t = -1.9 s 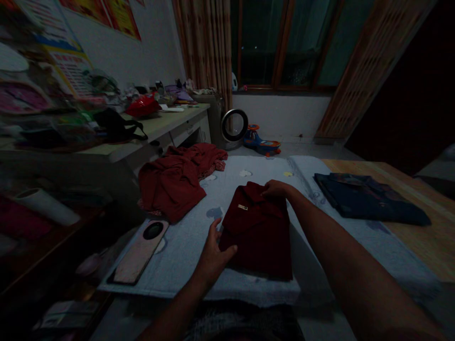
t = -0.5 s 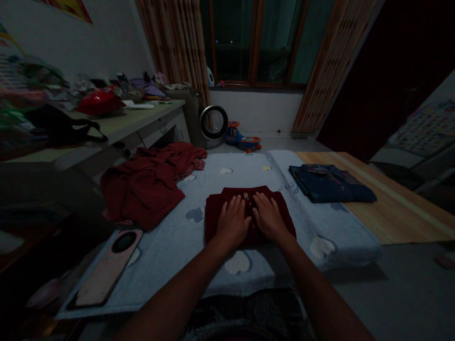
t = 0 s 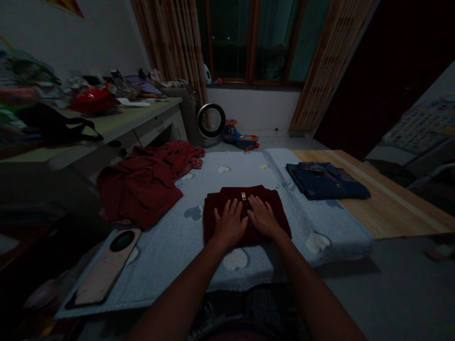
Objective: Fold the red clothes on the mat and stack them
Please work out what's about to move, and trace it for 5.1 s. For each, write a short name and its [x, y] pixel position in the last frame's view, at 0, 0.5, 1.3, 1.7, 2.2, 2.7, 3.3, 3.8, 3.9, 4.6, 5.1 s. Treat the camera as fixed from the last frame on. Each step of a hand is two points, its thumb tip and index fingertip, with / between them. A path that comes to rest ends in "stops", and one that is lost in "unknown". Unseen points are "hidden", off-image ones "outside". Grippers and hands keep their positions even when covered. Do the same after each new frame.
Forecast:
left hand: [246, 218]/[242, 203] [246, 218]/[243, 203] [246, 218]/[242, 203] [246, 218]/[242, 203] [234, 210]/[236, 200] [219, 196]/[217, 197] [221, 198]/[221, 185] [214, 196]/[216, 193] [208, 193]/[210, 187] [247, 217]/[238, 201] [247, 218]/[238, 202]
right hand: [249, 211]/[247, 198] [257, 202]/[256, 189] [269, 195]/[268, 191] [272, 190]/[269, 185] [249, 202]/[252, 193] unknown

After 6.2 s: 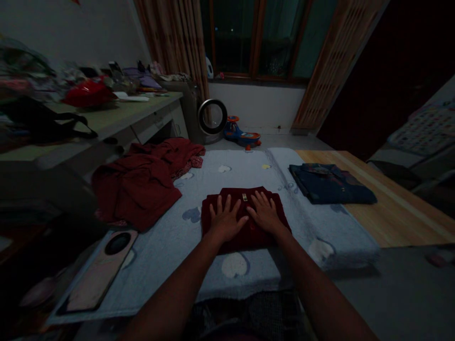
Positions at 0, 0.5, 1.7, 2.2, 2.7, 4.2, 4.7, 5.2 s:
folded maroon polo shirt: [245, 220] [247, 221] [321, 180] [330, 179] [337, 177] [330, 178] stops
left hand: [248, 217]/[240, 201] [213, 211]/[207, 201] [287, 171]/[290, 168] unknown
right hand: [248, 207]/[251, 196] [277, 207]/[282, 199] [347, 177]/[342, 169] unknown

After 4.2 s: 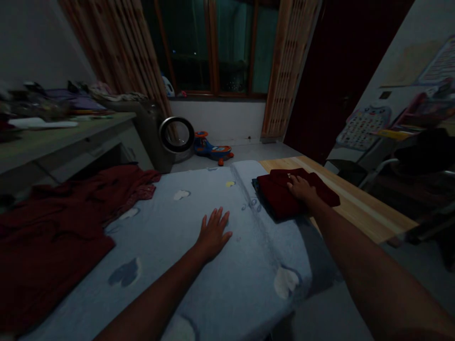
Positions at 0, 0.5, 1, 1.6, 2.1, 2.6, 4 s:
brick-red shirt: [60, 232] [60, 232] [60, 232] [60, 232] [54, 232] [128, 235] [176, 229]
left hand: [228, 232]/[229, 214] [195, 245]/[195, 230] [185, 243]/[189, 235] [120, 243]/[118, 230] [58, 262]/[72, 249] [179, 262]/[185, 251] [184, 317]/[201, 304]
right hand: [288, 182]/[290, 176] [236, 186]/[238, 175] [203, 226]/[203, 219] [204, 226]/[204, 218] [204, 226]/[204, 218] [198, 227]/[199, 208] [223, 208]/[223, 202]

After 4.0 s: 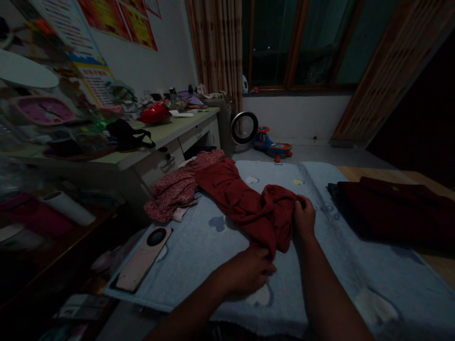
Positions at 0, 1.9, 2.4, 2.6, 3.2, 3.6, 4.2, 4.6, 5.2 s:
brick-red shirt: [252, 206] [261, 228] [247, 217] [251, 201] [244, 207] [245, 226] [249, 218] [251, 212] [245, 212]
left hand: [267, 273]/[280, 272] [248, 202]/[251, 197] [244, 203]/[246, 198] [229, 192]/[231, 191] [224, 199]/[225, 191] [200, 194]/[200, 187] [247, 271]/[254, 234] [241, 238]/[254, 231] [250, 255]/[255, 245]
right hand: [297, 202]/[296, 196] [307, 260]/[304, 233] [306, 193]/[300, 186] [298, 181]/[301, 169] [269, 221]/[265, 204] [323, 212]/[318, 207] unknown

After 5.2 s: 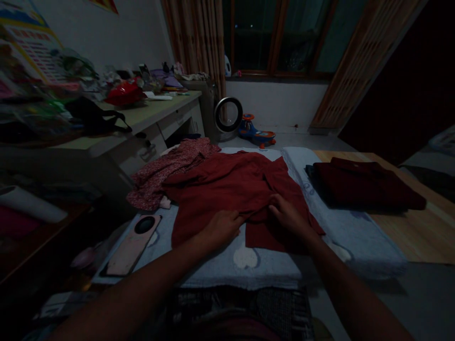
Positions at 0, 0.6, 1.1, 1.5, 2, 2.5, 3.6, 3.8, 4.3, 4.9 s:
brick-red shirt: [233, 192] [238, 189] [238, 187] [238, 189] [237, 195] [237, 195] [242, 199] [242, 201] [242, 202] [241, 207]
left hand: [239, 229]/[244, 221] [226, 194]/[230, 185] [228, 213]/[237, 211] [234, 209]/[236, 212] [257, 262]/[262, 247] [247, 251]/[253, 246] [252, 270]/[259, 256] [220, 242]/[212, 220] [181, 238]/[192, 219] [231, 276]/[244, 263]
right hand: [270, 206]/[268, 203] [274, 199]/[267, 197] [257, 243]/[250, 235] [255, 240]/[252, 241] [286, 243]/[280, 243] [308, 233]/[297, 225] [330, 230]/[326, 232] [316, 230]/[312, 226] [280, 230]/[271, 224] [265, 268]/[263, 261]

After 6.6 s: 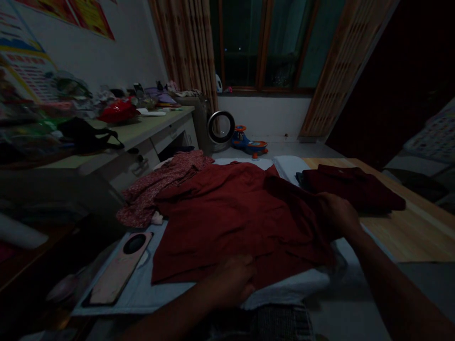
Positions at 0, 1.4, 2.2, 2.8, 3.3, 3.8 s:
brick-red shirt: [236, 223] [240, 210] [240, 205] [239, 210] [239, 200] [241, 205]
left hand: [252, 289]/[253, 284] [216, 166]/[219, 166] [218, 165]/[218, 163] unknown
right hand: [321, 200]/[315, 199] [274, 164]/[274, 167] [264, 165]/[265, 162] [254, 170]/[256, 172] [262, 154]/[262, 153] [252, 168]/[254, 167]

